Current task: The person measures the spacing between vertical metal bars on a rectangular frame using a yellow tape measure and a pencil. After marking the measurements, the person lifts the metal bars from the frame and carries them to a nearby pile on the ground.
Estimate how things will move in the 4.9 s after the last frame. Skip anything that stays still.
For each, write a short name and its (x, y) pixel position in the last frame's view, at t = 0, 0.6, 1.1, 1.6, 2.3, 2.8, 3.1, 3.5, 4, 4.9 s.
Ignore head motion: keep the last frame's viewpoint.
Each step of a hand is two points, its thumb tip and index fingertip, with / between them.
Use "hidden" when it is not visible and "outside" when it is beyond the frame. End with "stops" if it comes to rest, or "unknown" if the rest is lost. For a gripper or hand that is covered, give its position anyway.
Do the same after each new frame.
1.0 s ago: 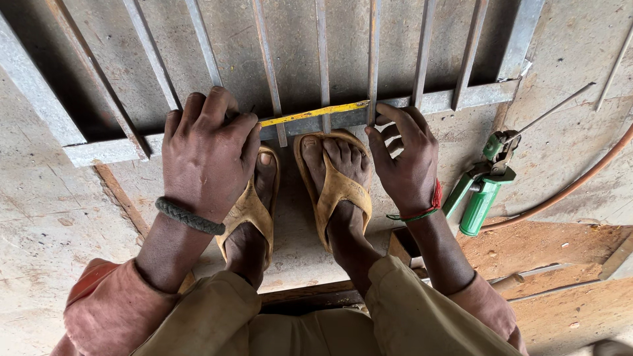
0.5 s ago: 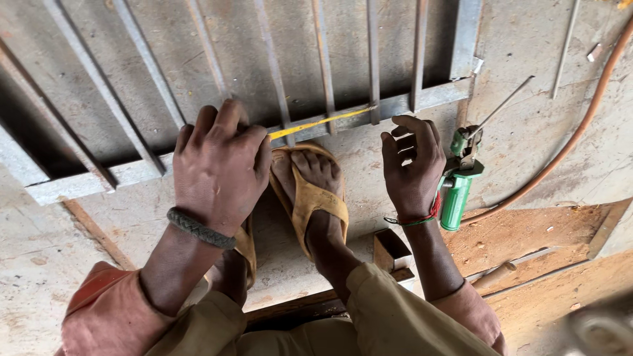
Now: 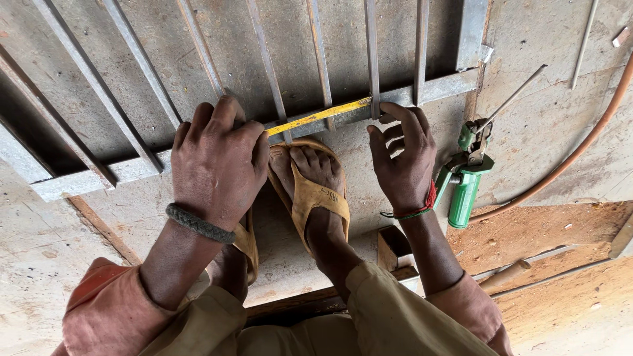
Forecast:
yellow tape measure: (295, 123) (298, 125) (369, 70) (394, 66) (401, 53) hidden hidden hidden hidden hidden
bunch of metal bars: (242, 64) (242, 64) (242, 64) (242, 64) (242, 64) (242, 64) (242, 64) outside outside outside
thin dark pencil: hidden hidden (226, 92) (261, 81) hidden hidden hidden hidden hidden hidden
left hand: (264, 138)/(251, 143) (266, 137)/(258, 134) (336, 80)/(321, 82) (353, 81)/(341, 78) (397, 81)/(378, 42) (141, 177)/(104, 156) (101, 185)/(59, 169) (62, 71)/outside (107, 69)/(51, 6) (184, 12)/outside
right hand: (371, 129)/(382, 107) (374, 128)/(385, 107) (405, 127)/(416, 110) (412, 130)/(420, 118) (419, 121)/(424, 109) (424, 69)/(440, 44) (415, 63)/(428, 40) (412, 27)/outside (370, 41)/outside (239, 38)/outside

